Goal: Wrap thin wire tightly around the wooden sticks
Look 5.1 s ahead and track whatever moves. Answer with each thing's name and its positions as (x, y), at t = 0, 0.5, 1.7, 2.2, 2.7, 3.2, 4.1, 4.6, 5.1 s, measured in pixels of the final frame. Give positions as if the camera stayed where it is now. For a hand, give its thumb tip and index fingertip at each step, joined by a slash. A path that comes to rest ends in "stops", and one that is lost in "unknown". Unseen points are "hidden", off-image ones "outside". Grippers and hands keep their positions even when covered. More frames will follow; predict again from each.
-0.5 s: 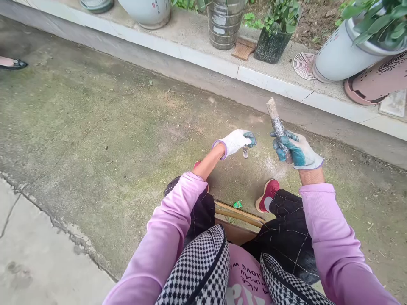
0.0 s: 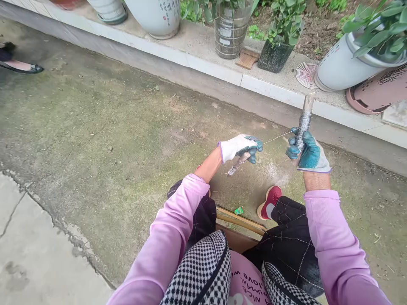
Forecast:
wooden stick with thick wire coil: (304, 125) (318, 126) (261, 149) (288, 125) (251, 165) (281, 129) (285, 128) (288, 128) (250, 169)
wooden stick with little wire: (239, 164) (241, 157) (239, 130) (230, 155) (247, 139) (238, 165) (233, 149) (239, 154) (231, 147)
left hand: (261, 148)/(259, 148) (264, 125)/(266, 143) (247, 137)/(242, 137) (253, 142)/(249, 142) (254, 147)/(248, 147) (257, 137)/(255, 137) (255, 139)/(250, 137) (253, 134)/(249, 134) (250, 132)/(244, 132)
right hand: (301, 131)/(292, 132) (315, 126)/(309, 129) (257, 157)/(266, 157) (284, 130)/(282, 131) (254, 173)/(253, 169) (275, 136)/(277, 136) unknown

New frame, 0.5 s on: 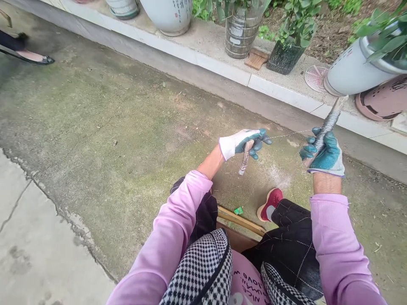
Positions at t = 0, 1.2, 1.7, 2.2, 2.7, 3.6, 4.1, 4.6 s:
wooden stick with thick wire coil: (326, 130) (266, 150) (295, 128) (255, 166) (287, 132) (292, 131) (295, 130) (254, 170)
wooden stick with little wire: (245, 158) (245, 131) (234, 155) (252, 140) (243, 165) (238, 149) (244, 154) (235, 147)
left hand: (270, 126)/(271, 145) (252, 138)/(248, 138) (259, 143)/(255, 143) (259, 148)/(253, 148) (262, 138)/(261, 139) (260, 140)/(256, 138) (259, 135)/(254, 135) (255, 133)/(250, 133)
right hand: (322, 130)/(316, 133) (261, 158)/(270, 159) (290, 132)/(288, 133) (257, 174)/(256, 170) (281, 138)/(282, 138) unknown

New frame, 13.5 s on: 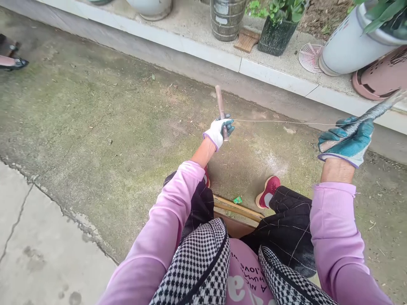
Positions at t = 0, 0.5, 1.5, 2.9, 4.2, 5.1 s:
wooden stick with thick wire coil: (365, 119) (305, 121) (261, 134) (245, 133) (257, 129) (262, 135)
wooden stick with little wire: (222, 113) (248, 138) (246, 149) hidden (252, 157) (259, 156)
left hand: (232, 122)/(230, 115) (238, 126)/(238, 115) (250, 127)/(252, 122) (237, 143)/(243, 136) (249, 140)/(251, 135) (252, 151)/(256, 145)
right hand: (361, 119)/(355, 124) (297, 124)/(297, 128) (256, 137)/(259, 139) (257, 151)/(254, 153) (264, 141)/(263, 144) (263, 143)/(263, 144)

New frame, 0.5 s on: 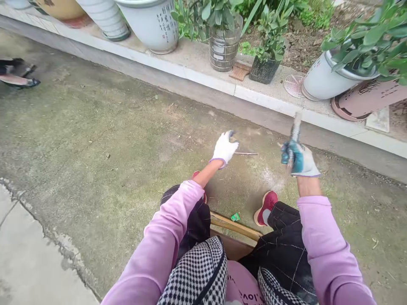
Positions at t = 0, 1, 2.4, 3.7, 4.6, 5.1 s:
wooden stick with thick wire coil: (294, 138) (256, 150) (241, 149) (251, 145) (256, 151) (267, 141)
wooden stick with little wire: (244, 153) (242, 163) hidden (248, 172) (254, 171) (247, 163)
left hand: (234, 142)/(234, 132) (245, 143)/(247, 138) (234, 158)/(239, 152) (244, 155)/(246, 151) (247, 166)/(251, 160) (259, 161)/(265, 149)
right hand: (287, 141)/(287, 144) (251, 153)/(254, 154) (252, 166)/(250, 168) (259, 157)/(258, 159) (257, 158)/(258, 159) (254, 164)/(252, 157)

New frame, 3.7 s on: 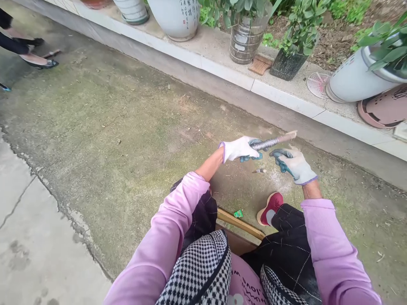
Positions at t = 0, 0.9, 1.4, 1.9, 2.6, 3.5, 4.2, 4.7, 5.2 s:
wooden stick with thick wire coil: (267, 144) (272, 151) (287, 142) (283, 128) (201, 119) (205, 122) (192, 118) (194, 118) hidden
wooden stick with little wire: (260, 171) (267, 171) (257, 163) (267, 161) (284, 159) (314, 157) (326, 174) (292, 172) (260, 169)
left hand: (259, 154)/(260, 149) (261, 165)/(265, 160) (275, 161)/(282, 149) (272, 153)/(278, 138) (204, 107)/(203, 113) (208, 107)/(205, 114) (194, 109)/(193, 111) (197, 106)/(195, 111) unknown
right hand: (273, 157)/(272, 159) (272, 158)/(272, 159) (264, 164)/(263, 156) unknown

